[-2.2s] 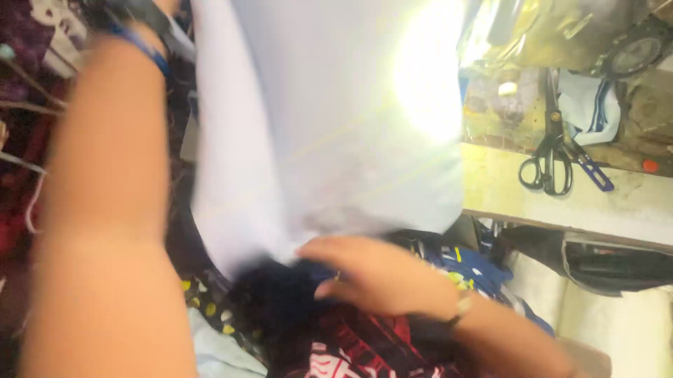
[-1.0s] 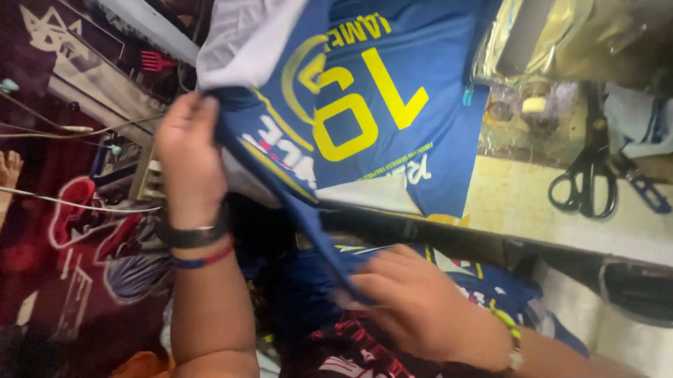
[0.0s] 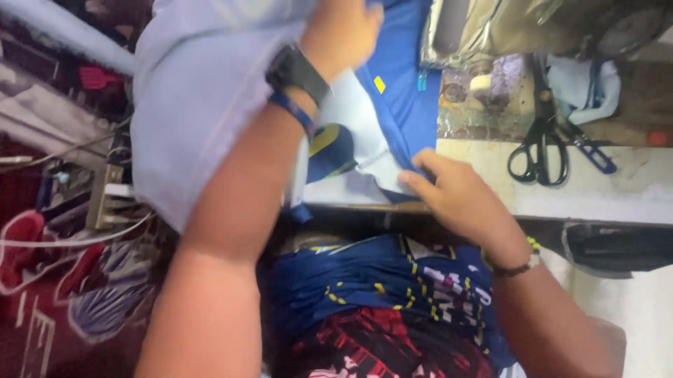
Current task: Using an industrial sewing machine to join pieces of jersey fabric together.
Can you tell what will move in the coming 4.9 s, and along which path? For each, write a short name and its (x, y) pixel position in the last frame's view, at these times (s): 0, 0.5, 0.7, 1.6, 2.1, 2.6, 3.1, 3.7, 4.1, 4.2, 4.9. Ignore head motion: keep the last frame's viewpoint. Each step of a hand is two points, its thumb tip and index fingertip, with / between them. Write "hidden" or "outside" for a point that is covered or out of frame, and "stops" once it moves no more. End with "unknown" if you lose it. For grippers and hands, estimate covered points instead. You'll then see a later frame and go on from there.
blue and white jersey: (268, 105) (282, 87) (285, 84) (295, 114) (294, 116) (395, 114) (284, 111) (286, 120) (288, 121) (286, 122) (277, 89)
left hand: (377, 31)/(390, 13) (410, 136)/(409, 64) (404, 133)/(388, 64) (420, 182)/(403, 194) (396, 184)/(404, 169) (392, 170)/(393, 148) (408, 191)/(406, 151) (405, 197)/(404, 154) (405, 197)/(403, 154) (412, 188)/(400, 153) (413, 146)/(424, 129)
right hand: (401, 177)/(413, 180) (376, 201)/(399, 208) (376, 202)/(401, 207) (474, 158)/(484, 170) (447, 111)/(465, 84) (422, 131)/(429, 112) (452, 160)/(454, 141) (438, 193)/(432, 188) (423, 208)/(419, 201) (420, 209)/(418, 202) (417, 214)/(412, 205)

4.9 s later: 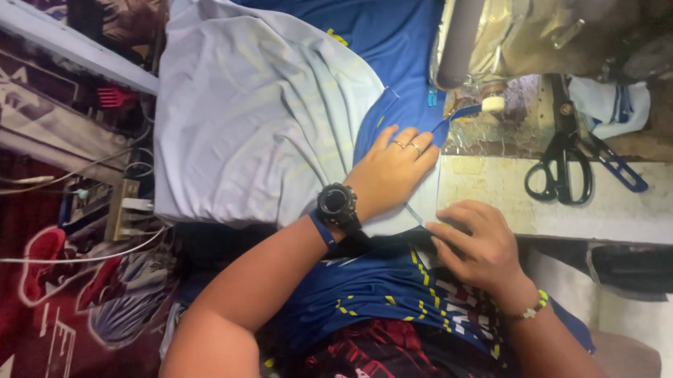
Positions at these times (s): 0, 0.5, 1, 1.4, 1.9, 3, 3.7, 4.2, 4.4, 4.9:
blue and white jersey: (289, 110) (299, 120) (294, 109) (293, 119) (288, 121) (284, 117) stops
left hand: (428, 165)/(439, 148) (423, 174)/(437, 154) (439, 192)/(435, 155) (440, 197)/(432, 155) (439, 197)/(430, 158) (439, 187)/(425, 144) (438, 181)/(417, 151) (437, 184)/(426, 138) stops
right hand: (432, 237)/(428, 227) (435, 235)/(431, 227) (434, 239)/(429, 228) (454, 197)/(456, 197) (473, 107)/(479, 110) (493, 90)/(464, 89) (485, 83)/(461, 76) (494, 125)/(494, 131) (672, 150)/outside (654, 166)/outside

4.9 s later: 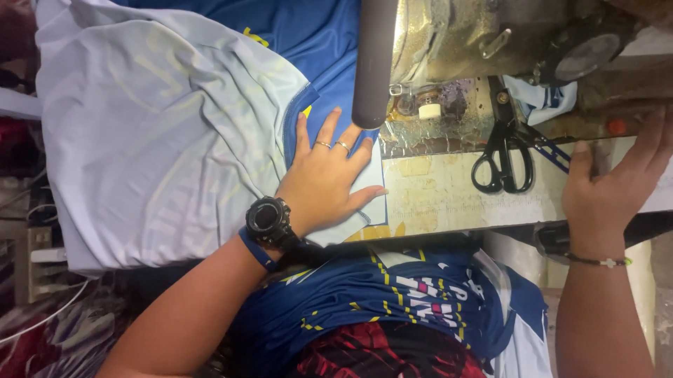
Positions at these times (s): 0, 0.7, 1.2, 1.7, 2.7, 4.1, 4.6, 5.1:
blue and white jersey: (205, 131) (205, 122) (212, 131) (214, 132) (211, 125) (209, 134) (206, 115) (190, 120)
left hand: (385, 190)/(368, 142) (385, 163)/(372, 115) (377, 189)/(372, 181) (374, 188)/(370, 184) (373, 200)/(377, 193) (362, 144)/(360, 133) (348, 97)/(350, 94) (363, 138)/(371, 130)
right hand: (586, 141)/(657, 111) (600, 148)/(643, 130) (404, 189)/(395, 174) (386, 176)/(377, 169) (381, 189)/(379, 187) (380, 187)/(376, 185) (396, 136)/(373, 135) (375, 135)/(374, 134)

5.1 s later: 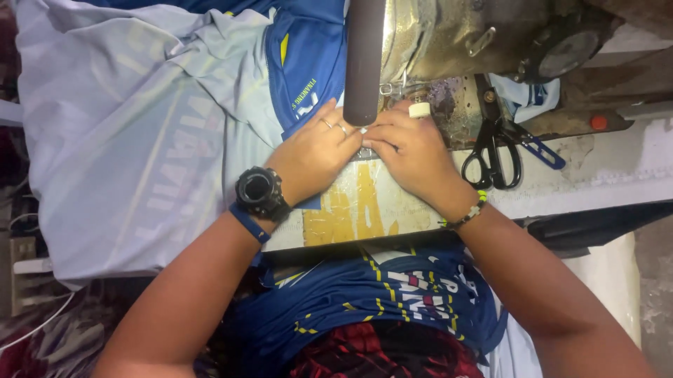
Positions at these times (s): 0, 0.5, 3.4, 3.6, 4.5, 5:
blue and white jersey: (179, 126) (185, 111) (181, 152) (177, 158) (181, 211) (201, 138)
left hand: (353, 140)/(360, 132) (351, 128)/(351, 102) (179, 155)/(107, 147) (175, 162)/(99, 137) outside (196, 69)/(202, 67)
right hand: (364, 137)/(363, 136) (369, 138)/(367, 119) (373, 276)/(377, 263) (286, 293)/(283, 287) (440, 244)/(415, 242) (255, 322)/(254, 275)

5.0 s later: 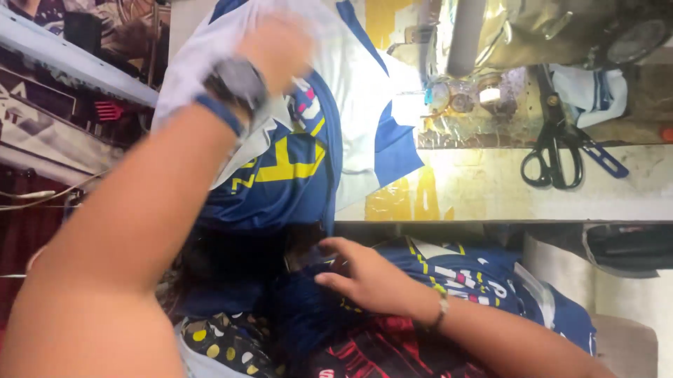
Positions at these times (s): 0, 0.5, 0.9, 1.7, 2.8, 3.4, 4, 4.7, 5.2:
blue and white jersey: (289, 121) (277, 128) (293, 150) (298, 143) (298, 140) (302, 138) (297, 140) (289, 130) (289, 126)
left hand: (297, 62)/(300, 63) (395, 175)/(404, 133) (437, 173)/(421, 118) (440, 150)/(455, 137) (423, 124)/(432, 122) (426, 123)/(435, 118) (431, 123)/(431, 120) (422, 126)/(420, 100) (421, 122)/(420, 97)
right hand: (320, 276)/(320, 240) (369, 233)/(360, 245) (480, 244)/(483, 253) (461, 200)/(477, 214) (446, 196)/(431, 184) (443, 194)/(429, 184) (439, 201)/(426, 187) (425, 155)/(433, 122) (428, 142)/(444, 122)

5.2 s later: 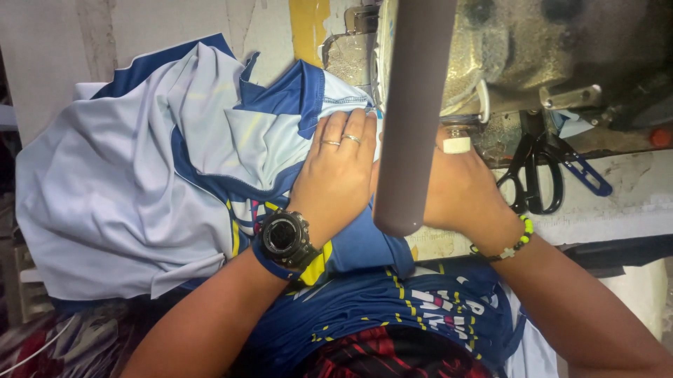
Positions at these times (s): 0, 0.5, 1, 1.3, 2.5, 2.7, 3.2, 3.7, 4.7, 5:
blue and white jersey: (200, 173) (207, 176) (203, 184) (202, 184) (206, 188) (203, 188) (197, 179) (207, 179) (204, 174) (205, 174)
left hand: (376, 150)/(372, 116) (379, 150)/(363, 118) (393, 157)/(379, 117) (392, 151)/(373, 126) (374, 197)/(378, 177) (377, 198)/(378, 178) (373, 187)/(383, 166) (374, 176)/(380, 144) (389, 209)/(384, 142) (387, 210)/(389, 150)
right hand: (385, 176)/(405, 140) (387, 182)/(389, 138) (647, 173)/outside (642, 167)/outside (375, 251)/(386, 203) (374, 250)/(386, 204) (370, 233)/(386, 189) (378, 282)/(371, 249) (403, 199)/(401, 196) (405, 198)/(405, 196)

